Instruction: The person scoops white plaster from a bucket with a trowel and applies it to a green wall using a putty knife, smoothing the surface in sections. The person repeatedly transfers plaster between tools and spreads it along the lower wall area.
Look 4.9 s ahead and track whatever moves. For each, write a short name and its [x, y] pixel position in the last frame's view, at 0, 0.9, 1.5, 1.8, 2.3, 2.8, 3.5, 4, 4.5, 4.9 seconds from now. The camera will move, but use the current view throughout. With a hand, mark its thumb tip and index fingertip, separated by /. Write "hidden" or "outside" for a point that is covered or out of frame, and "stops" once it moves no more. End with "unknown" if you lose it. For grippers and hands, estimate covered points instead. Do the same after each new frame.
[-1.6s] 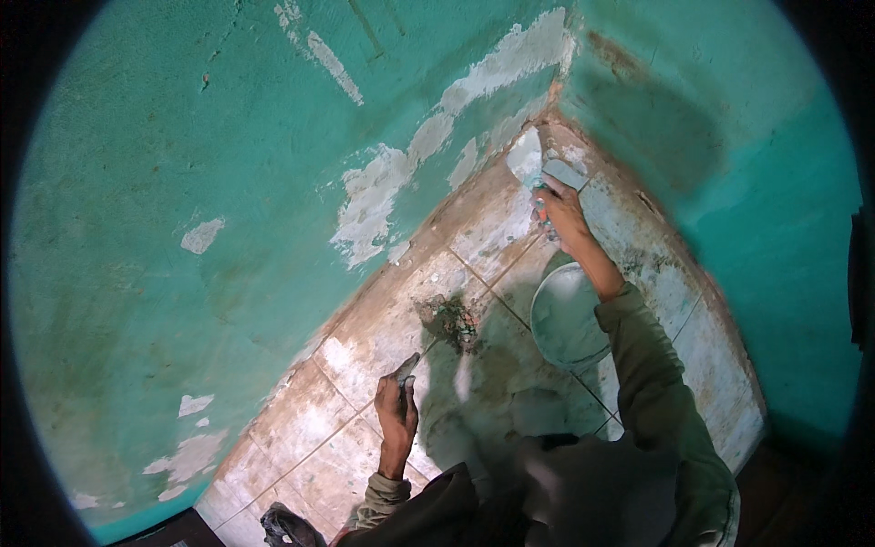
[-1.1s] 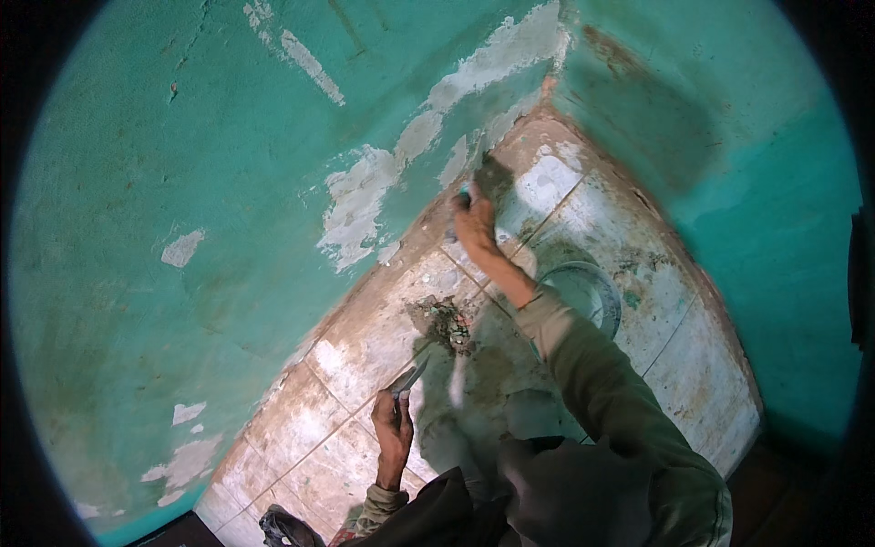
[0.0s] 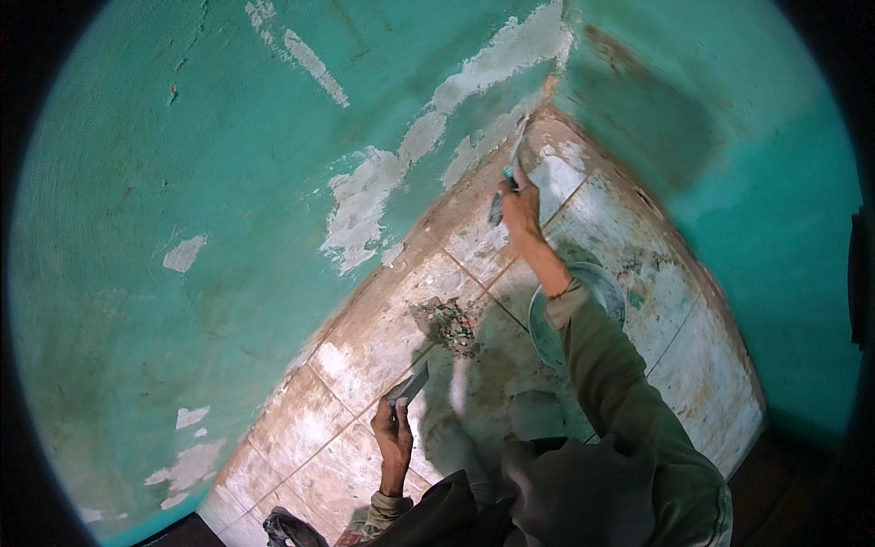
wide putty knife with teal and orange handle: [510, 167] [471, 197] [484, 168] [452, 206] [469, 183] [530, 149] [478, 186] [520, 183] [532, 159] [525, 162]
right hand: [498, 185]/[509, 163] [463, 219]/[473, 193] [464, 186]/[482, 162] [440, 226]/[455, 200] [449, 204]/[464, 180] [520, 166]/[527, 148] [466, 206]/[477, 182] [519, 201]/[515, 186] [527, 174]/[531, 157] [522, 177]/[527, 160]

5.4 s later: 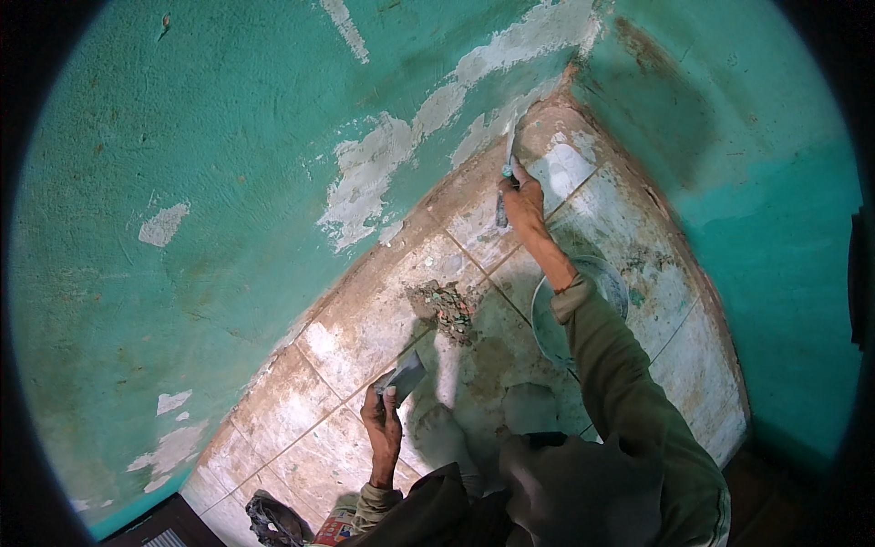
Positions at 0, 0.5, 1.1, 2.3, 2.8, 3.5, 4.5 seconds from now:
wide putty knife with teal and orange handle: [509, 164] [490, 194] [497, 180] [529, 300] [516, 351] [464, 222] [459, 202]
flat rectangular metal scraper: [402, 376] [403, 376] [403, 376] [382, 357] [397, 366] [391, 382] [399, 375]
left hand: [391, 387]/[393, 382] [391, 386]/[396, 387] [391, 387]/[396, 387] [343, 377]/[350, 363] [393, 391]/[402, 376] [387, 394]/[387, 379] [389, 389]/[393, 379]
right hand: [502, 179]/[510, 157] [490, 217]/[494, 196] [498, 197]/[505, 178] [550, 337]/[532, 316] [536, 355]/[517, 362] [473, 223]/[476, 220] [470, 187]/[463, 187]

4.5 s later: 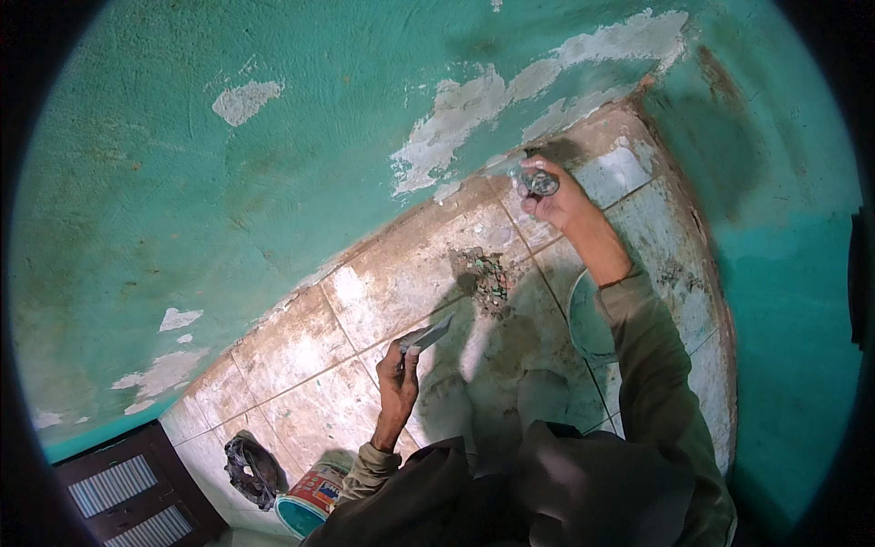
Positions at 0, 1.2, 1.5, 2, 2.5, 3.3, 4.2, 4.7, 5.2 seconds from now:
wide putty knife with teal and orange handle: [521, 176] [528, 351] [584, 294] [619, 132] [602, 122] [546, 123] [541, 166] [496, 172] [526, 160]
flat rectangular metal scraper: [425, 335] [464, 337] [437, 337] [427, 345] [431, 346] [437, 351] [428, 354] stops
left hand: [413, 348]/[418, 338] [455, 355]/[474, 339] [419, 355]/[436, 339] [415, 357]/[417, 346] [420, 354]/[422, 346] [424, 356]/[426, 347] [415, 360]/[418, 354] stops
right hand: [534, 164]/[526, 163] [553, 361]/[544, 359] [601, 323]/[582, 321] [618, 147]/[615, 131] [592, 139]/[605, 116] [528, 128]/[545, 112] [532, 168]/[532, 153] [481, 189]/[500, 162] [512, 176]/[528, 153]

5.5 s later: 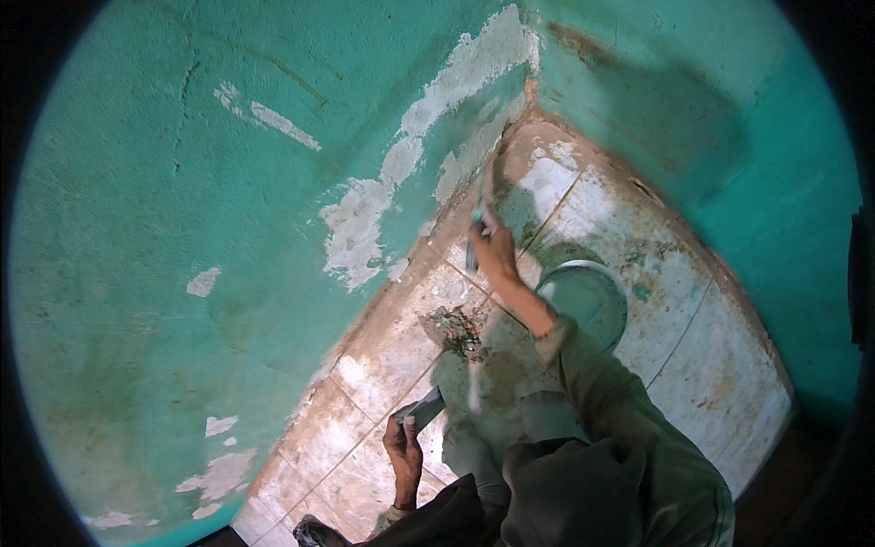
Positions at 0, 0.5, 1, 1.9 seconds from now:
wide putty knife with teal and orange handle: [480, 212] [458, 220] [608, 278] [583, 323]
flat rectangular metal scraper: [422, 409] [428, 404] [468, 386] hidden
left hand: [408, 417]/[415, 412] [415, 411]/[420, 406] [452, 384]/[460, 374] [528, 376]/[530, 365]
right hand: [471, 229]/[480, 205] [453, 236]/[460, 212] [631, 294]/[627, 266] [590, 339]/[592, 330]

